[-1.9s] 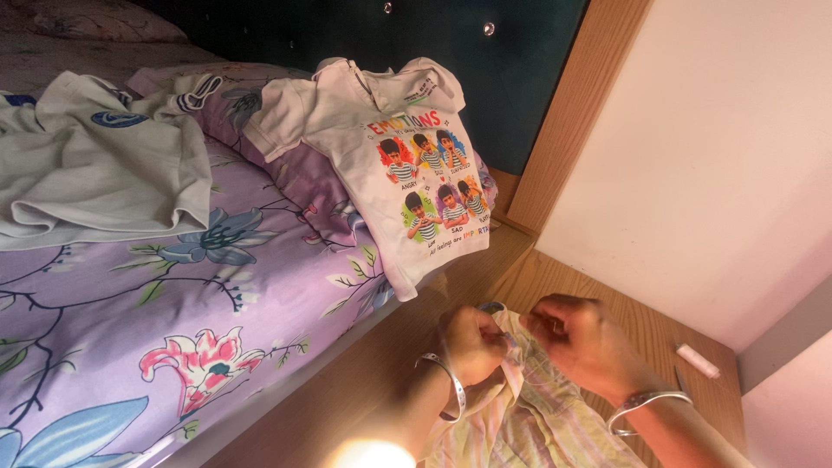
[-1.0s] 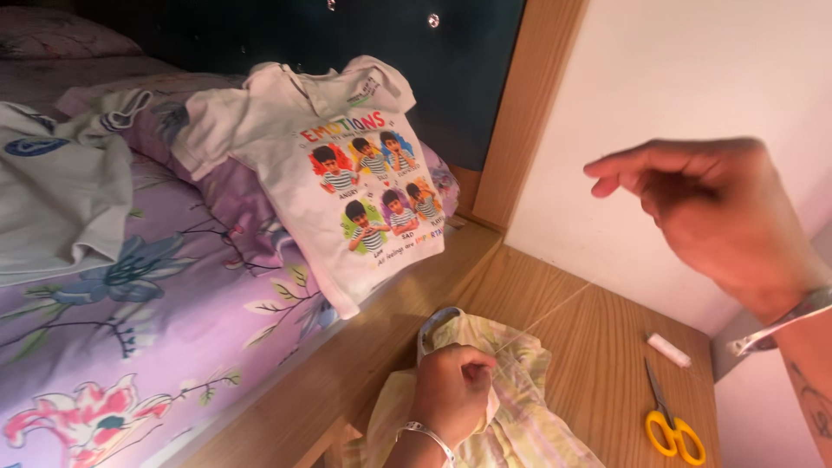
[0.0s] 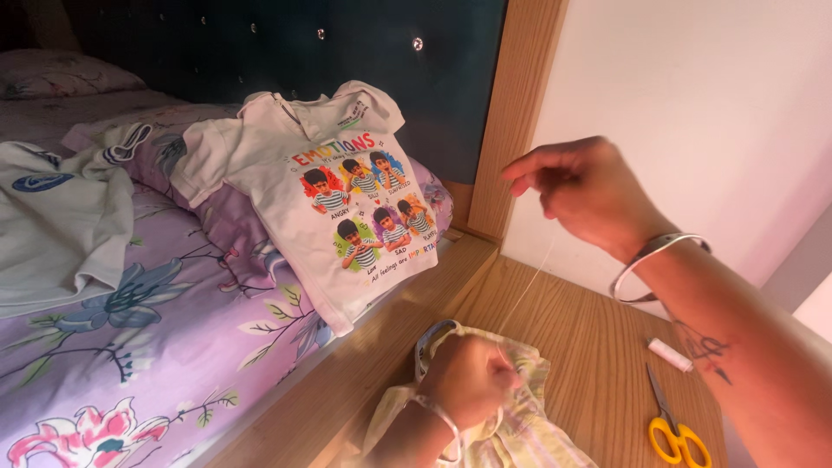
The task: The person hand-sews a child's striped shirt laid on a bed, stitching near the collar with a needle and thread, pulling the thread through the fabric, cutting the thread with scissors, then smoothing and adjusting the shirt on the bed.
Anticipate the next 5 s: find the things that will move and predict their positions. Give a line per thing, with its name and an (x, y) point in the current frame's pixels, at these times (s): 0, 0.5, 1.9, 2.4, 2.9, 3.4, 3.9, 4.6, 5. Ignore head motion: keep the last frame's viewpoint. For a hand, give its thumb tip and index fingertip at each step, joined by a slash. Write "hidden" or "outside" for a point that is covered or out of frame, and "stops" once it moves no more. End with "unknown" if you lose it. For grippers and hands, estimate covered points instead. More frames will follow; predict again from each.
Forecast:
yellow and pink striped child's shirt: (515, 426) (515, 445) (515, 445) (515, 445) (515, 445) (481, 444) (470, 443) stops
yellow-handled scissors: (668, 421) hidden (648, 433) outside (534, 456) (532, 462) (537, 450) (526, 443) (523, 434)
needle with white thread: (533, 276) (501, 332) (509, 379) (483, 366) (486, 377) (488, 385) (484, 378) stops
left hand: (517, 380)/(508, 377) (518, 306)/(520, 312) (530, 337)/(532, 343) (505, 329)/(504, 334) (512, 339)/(513, 348) (517, 353)/(517, 361) (507, 353)/(507, 361) (500, 361)/(503, 365) (503, 361)/(507, 368)
right hand: (549, 196)/(506, 178) (505, 283)/(492, 283) (644, 452)/(664, 444) (561, 456)/(558, 452) outside/(533, 462) outside/(519, 462) outside/(517, 463) (541, 464)/(503, 458) (537, 456)/(502, 448)

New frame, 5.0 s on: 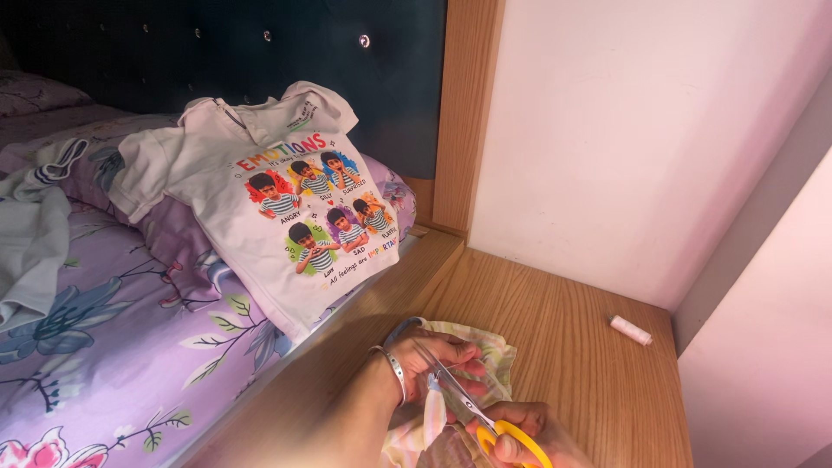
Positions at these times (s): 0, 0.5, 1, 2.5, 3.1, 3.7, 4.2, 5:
yellow and pink striped child's shirt: (439, 436) (441, 439) (445, 442) (502, 428) (502, 428) (502, 428) (461, 438) outside
yellow-handled scissors: (486, 420) (483, 418) (483, 415) (598, 360) (608, 374) (617, 373) stops
needle with white thread: (452, 365) (454, 366) (456, 361) (540, 302) (613, 320) (512, 310) (527, 367) hidden
left hand: (470, 349)/(477, 355) (470, 348)/(476, 353) (469, 343)/(475, 349) (577, 257)/(574, 262) (622, 295)/(607, 297) (490, 313)/(498, 294) (467, 440)/(435, 422) (482, 402)/(465, 390)
right hand: (504, 440)/(474, 435) (494, 438)/(473, 436) (503, 428)/(471, 437) (594, 371)/(616, 375) (612, 386)/(626, 387) (528, 339)/(524, 340) (444, 399)/(448, 379) (500, 421)/(497, 392)

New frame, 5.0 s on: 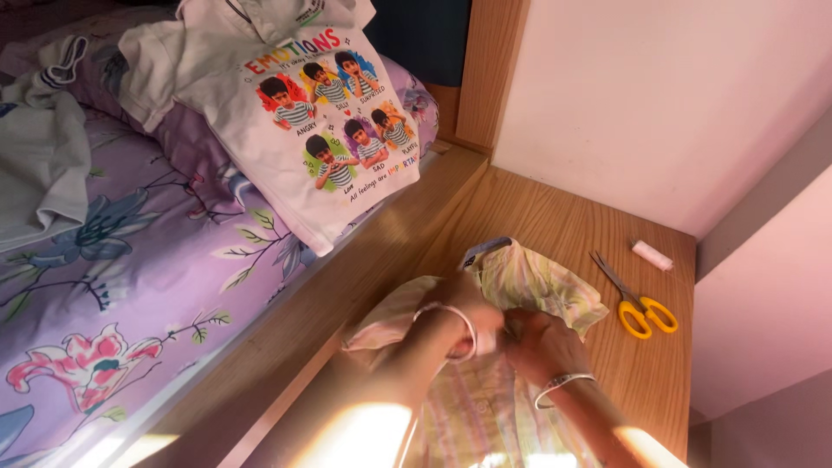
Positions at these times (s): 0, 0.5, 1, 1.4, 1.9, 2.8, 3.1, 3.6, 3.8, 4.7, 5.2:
yellow and pink striped child's shirt: (484, 383) (482, 351) (475, 331) (483, 336) (506, 338) (498, 327) (495, 327) (487, 328) (491, 335) (473, 319) (473, 320)
needle with white thread: hidden hidden hidden hidden (549, 282) (638, 200) (613, 157) (554, 244) (550, 247) (546, 234) (546, 234)
left hand: (491, 321)/(475, 310) (467, 272)/(467, 274) (473, 344)/(466, 350) (491, 363)/(470, 354) (537, 350)/(495, 281) (496, 338)/(494, 314) (497, 338)/(494, 318) (496, 341)/(494, 318) (502, 344)/(496, 317) (460, 317)/(456, 309) (456, 284)/(458, 282)
right hand: (507, 339)/(506, 313) (507, 316)/(505, 317) (505, 316)/(509, 317) (531, 323)/(528, 318) (543, 293)/(546, 291) (678, 118)/(677, 122) (633, 91)/(632, 96) (600, 208)/(593, 208) (586, 230)/(588, 224) (482, 316)/(489, 309) (489, 275)/(477, 265)

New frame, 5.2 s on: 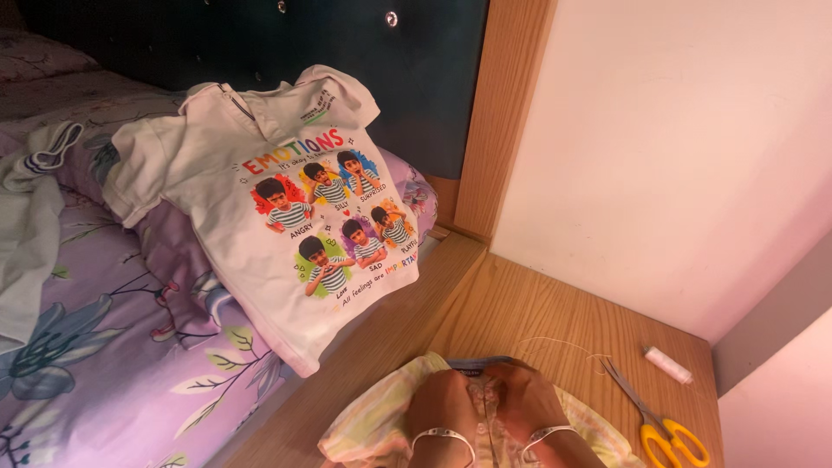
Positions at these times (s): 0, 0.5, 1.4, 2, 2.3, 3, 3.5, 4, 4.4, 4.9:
yellow and pink striped child's shirt: (484, 442) (490, 444) outside outside outside (489, 464) (485, 463) (491, 462) (494, 461) (491, 467)
left hand: (463, 393)/(465, 389) (479, 390)/(471, 389) (475, 396)/(471, 389) (472, 389)/(467, 388) (473, 382)/(466, 377) (472, 378)/(463, 371) (468, 377)/(464, 370) (476, 383)/(467, 376) (465, 374)/(466, 376) (469, 381)/(466, 375)
right hand: (501, 382)/(487, 369) (495, 394)/(491, 396) (488, 391)/(483, 386) (486, 384)/(485, 377) (483, 381)/(490, 380) (477, 377)/(481, 370) (473, 371)/(477, 372) (476, 374)/(480, 379) (478, 375)/(481, 385) (482, 394)/(491, 390)

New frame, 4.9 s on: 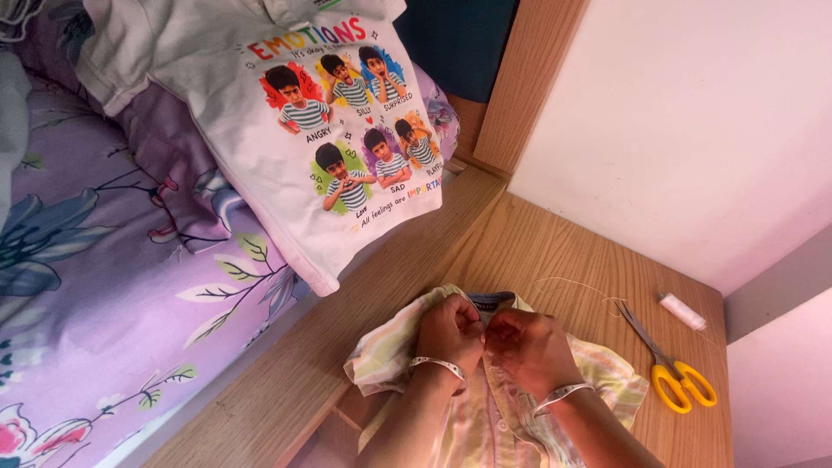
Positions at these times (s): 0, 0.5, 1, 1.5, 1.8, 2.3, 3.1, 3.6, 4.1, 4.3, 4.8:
yellow and pink striped child's shirt: (494, 411) (492, 414) (489, 409) (483, 406) (482, 404) (487, 403) (484, 390) (481, 392) (474, 389) (472, 392) (480, 402)
left hand: (476, 326)/(474, 321) (485, 330)/(472, 319) (467, 320)/(465, 318) (474, 319)/(459, 311) (466, 317)/(458, 314) (464, 319)/(463, 317) (482, 326)/(478, 314) (473, 312)/(478, 309) (469, 318)/(475, 325) (469, 318)/(476, 323) (459, 359)/(456, 308)
right hand: (491, 339)/(499, 336) (493, 332)/(497, 332) (489, 336)/(490, 331) (484, 325)/(486, 324) (483, 322)/(483, 316) (488, 314)/(480, 325) (491, 326)/(481, 321) (500, 328)/(498, 315) (485, 326)/(491, 319) (487, 324)/(490, 318) (498, 377)/(491, 321)

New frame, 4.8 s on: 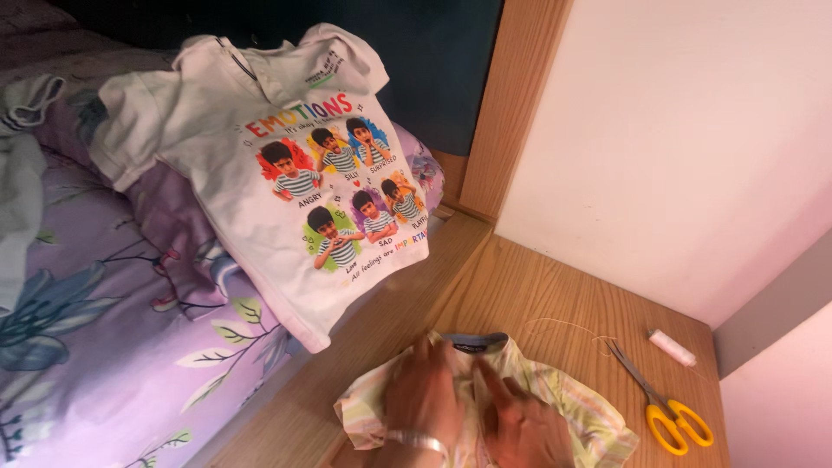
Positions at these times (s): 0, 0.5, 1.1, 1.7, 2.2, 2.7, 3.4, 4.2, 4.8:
yellow and pink striped child's shirt: (474, 436) (481, 438) outside (482, 465) (478, 437) outside outside (502, 429) (487, 450)
left hand: (453, 392)/(447, 341) (466, 420)/(462, 361) (466, 430)/(458, 389) (463, 406)/(461, 359) (429, 402)/(429, 377) (587, 307)/(542, 239) (616, 214)/(553, 224) (406, 327)/(393, 291) (451, 444)/(449, 432)
right hand: (491, 408)/(481, 353) (485, 408)/(475, 374) (487, 409)/(482, 369) (492, 389)/(497, 341) (527, 394)/(529, 380) (753, 296)/(685, 220) outside (561, 335)/(564, 289) (505, 404)/(507, 400)

